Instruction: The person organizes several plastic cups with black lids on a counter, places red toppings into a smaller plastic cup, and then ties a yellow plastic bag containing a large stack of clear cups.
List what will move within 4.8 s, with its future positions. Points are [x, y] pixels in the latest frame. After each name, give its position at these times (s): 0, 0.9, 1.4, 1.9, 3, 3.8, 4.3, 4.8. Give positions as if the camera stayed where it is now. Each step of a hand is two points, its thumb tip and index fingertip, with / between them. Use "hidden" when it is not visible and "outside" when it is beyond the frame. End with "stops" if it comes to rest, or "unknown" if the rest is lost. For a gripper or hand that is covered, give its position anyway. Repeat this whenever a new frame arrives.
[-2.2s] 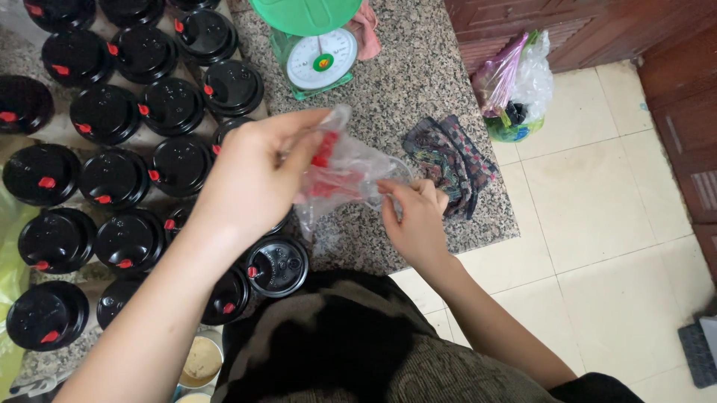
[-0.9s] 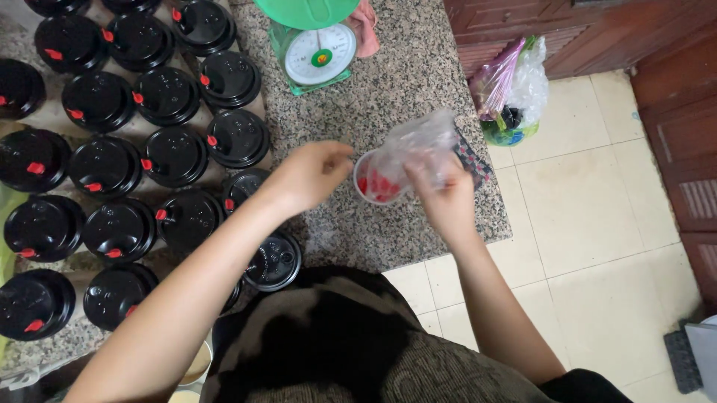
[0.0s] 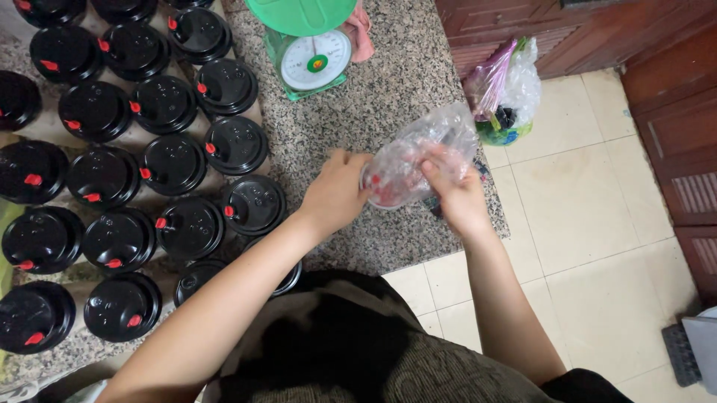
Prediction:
small clear plastic bag: [420, 151] [433, 142] [593, 109] [502, 108] hidden hidden hidden hidden
bunch of red lid stoppers: [381, 188] [381, 188] [381, 188] [378, 173] [220, 260] outside [6, 337] [90, 304]
clear plastic cup: [383, 185] [380, 183] [380, 183] [368, 173] [290, 172] [47, 266] [78, 259] [151, 239]
yellow plastic bag: [8, 218] [8, 218] [8, 218] [8, 218] [8, 218] outside outside outside
left hand: [368, 195]/[369, 158] [375, 154]/[371, 151] [355, 170]/[343, 145] [366, 193]/[345, 167] outside [17, 361]/[24, 332] outside outside
right hand: [426, 165]/[424, 146] [457, 151]/[462, 126] [608, 122]/[604, 111] [506, 130]/[537, 140] [270, 220]/[290, 140] [55, 297]/[50, 221] [70, 288]/[85, 212] [141, 265]/[161, 213]

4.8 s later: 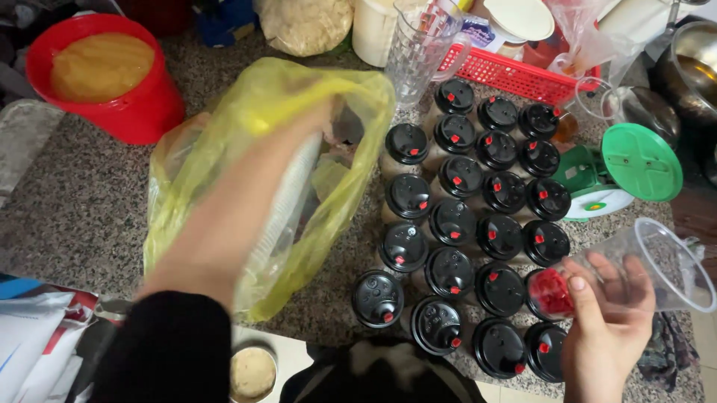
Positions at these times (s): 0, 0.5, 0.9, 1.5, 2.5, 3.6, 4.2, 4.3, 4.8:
bunch of red lid stoppers: [549, 292] [503, 265] [503, 271] [536, 293] [594, 263] [583, 297] stops
clear plastic cup: [622, 275] [574, 240] [569, 248] [599, 283] [633, 258] [595, 277] stops
yellow plastic bag: [269, 190] [258, 174] [265, 192] [247, 172] [252, 187] stops
red-printed bag of black lids: [342, 125] [331, 123] [323, 122] hidden [238, 144] [195, 132] [347, 291] [362, 307] [389, 331]
left hand: [344, 82]/[347, 89] [236, 27]/[234, 26] [297, 127]/[279, 89] [331, 97]/[328, 83] [231, 197]/[188, 160] [221, 150]/[112, 113] [345, 319]/[304, 202] [353, 333]/[330, 216] [393, 303]/[368, 226]
right hand: [577, 284]/[625, 261] [523, 256]/[574, 221] [523, 264]/[572, 226] [550, 291]/[608, 262] [591, 258]/[641, 255] [691, 289]/[705, 284] [420, 273]/[422, 246] [417, 279]/[421, 255] [419, 306]/[412, 258]

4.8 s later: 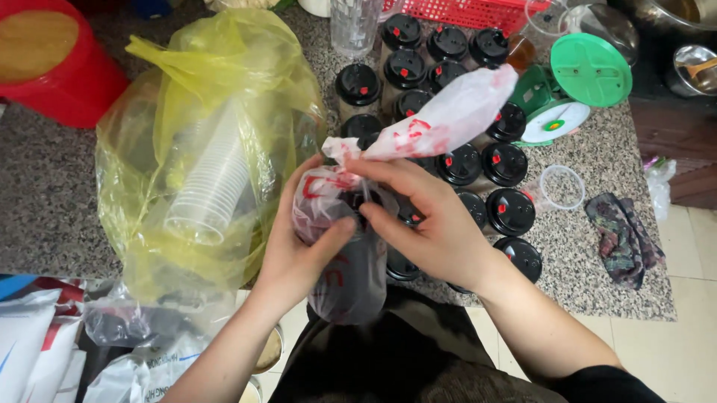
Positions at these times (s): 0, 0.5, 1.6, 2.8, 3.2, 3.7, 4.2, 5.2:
red-printed bag of black lids: [345, 246] [348, 257] [286, 319] [279, 315] [278, 317] [280, 312] [281, 315] [276, 325]
left hand: [349, 225]/[317, 158] [304, 210]/[320, 170] [260, 292]/[254, 266] [278, 284]/[256, 236] [279, 284]/[255, 237] [272, 256]/[273, 232] [264, 253]/[270, 241] [253, 263]/[255, 271]
right hand: [366, 214]/[350, 166] [369, 210]/[361, 175] [321, 260]/[279, 233] [303, 263]/[287, 242] [294, 269]/[274, 247] [304, 254]/[288, 236] [317, 265]/[286, 247] [324, 292]/[280, 251]

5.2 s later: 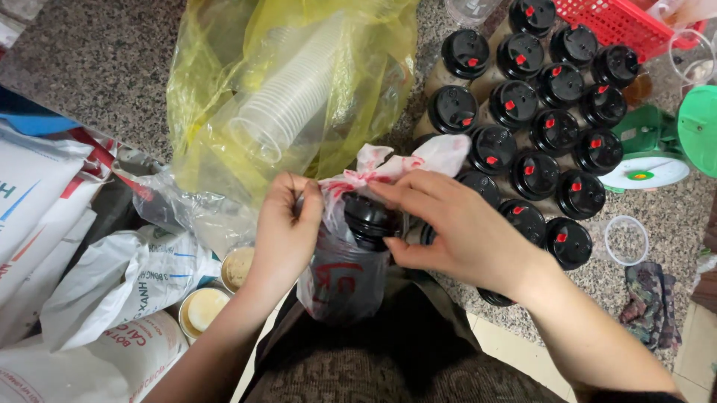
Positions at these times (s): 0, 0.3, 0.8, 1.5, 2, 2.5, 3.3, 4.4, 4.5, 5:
bunch of red lid stoppers: hidden hidden hidden hidden hidden [577, 229] [577, 229] [589, 223] [591, 223] [670, 210]
clear plastic cup: [620, 241] [620, 241] [620, 241] [620, 241] [620, 241] [620, 241] [620, 241] [609, 220] [622, 221] [713, 223]
red-printed bag of black lids: [345, 255] [350, 249] [349, 243] [339, 235] [281, 75] outside [347, 47] stops
black cup lid: [370, 218] [382, 204] [392, 204] [447, 186] [678, 189] outside [673, 235] [636, 214] [659, 217] outside
left hand: [316, 188]/[314, 196] [327, 183]/[328, 176] [368, 219]/[353, 166] [304, 182]/[314, 177] [228, 17]/[223, 39] outside [431, 142]/[403, 113] [532, 211]/[519, 177] [525, 213]/[511, 179] [397, 150]/[393, 128]
right hand: [394, 243]/[368, 185] [372, 226]/[378, 180] [385, 224]/[388, 189] [449, 195]/[469, 196] [699, 188]/outside outside [649, 228]/[679, 241] [609, 219]/[636, 195] [631, 220]/[660, 197] outside

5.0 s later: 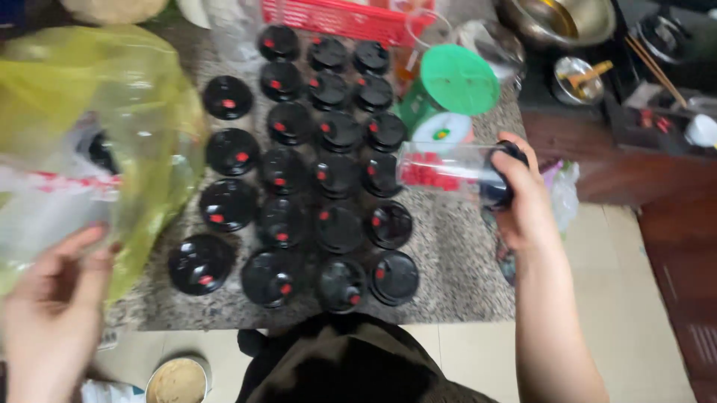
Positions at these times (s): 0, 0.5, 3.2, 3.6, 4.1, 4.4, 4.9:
bunch of red lid stoppers: [428, 172] [155, 208] hidden hidden hidden hidden hidden
clear plastic cup: [448, 171] [155, 210] hidden hidden hidden hidden hidden
yellow plastic bag: [95, 157] [95, 157] [35, 254] [64, 267] [59, 260] [70, 275] [71, 226]
black cup lid: [502, 176] [208, 190] hidden hidden hidden hidden hidden
left hand: [115, 258]/[112, 236] outside unknown
right hand: [501, 155]/[501, 134] [185, 222]/[185, 150] outside outside outside outside outside/[25, 108]

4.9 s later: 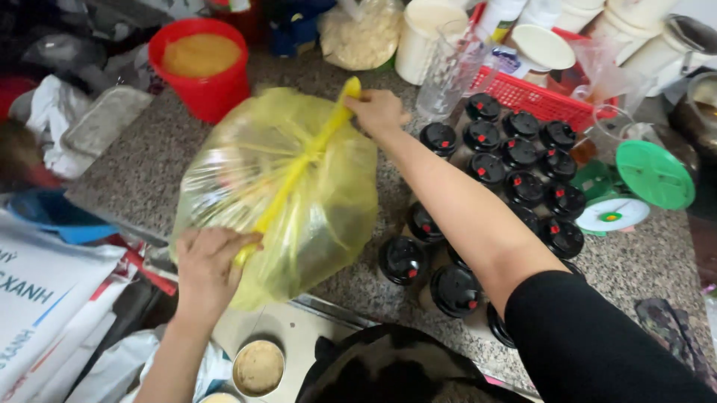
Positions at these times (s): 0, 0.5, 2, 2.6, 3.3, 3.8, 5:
yellow plastic bag: [280, 190] [273, 206] [269, 215] [276, 215] [275, 221] [268, 213] outside
left hand: [238, 263]/[259, 240] [213, 284]/[218, 275] [323, 221]/[305, 187] [293, 207]/[292, 203] [266, 221]/[269, 213] [263, 236]/[265, 210] outside
right hand: [343, 98]/[351, 102] [342, 107]/[350, 102] [335, 167]/[338, 151] [327, 217]/[338, 216] [288, 204]/[278, 202] [304, 192]/[290, 171] [404, 137]/[396, 131]

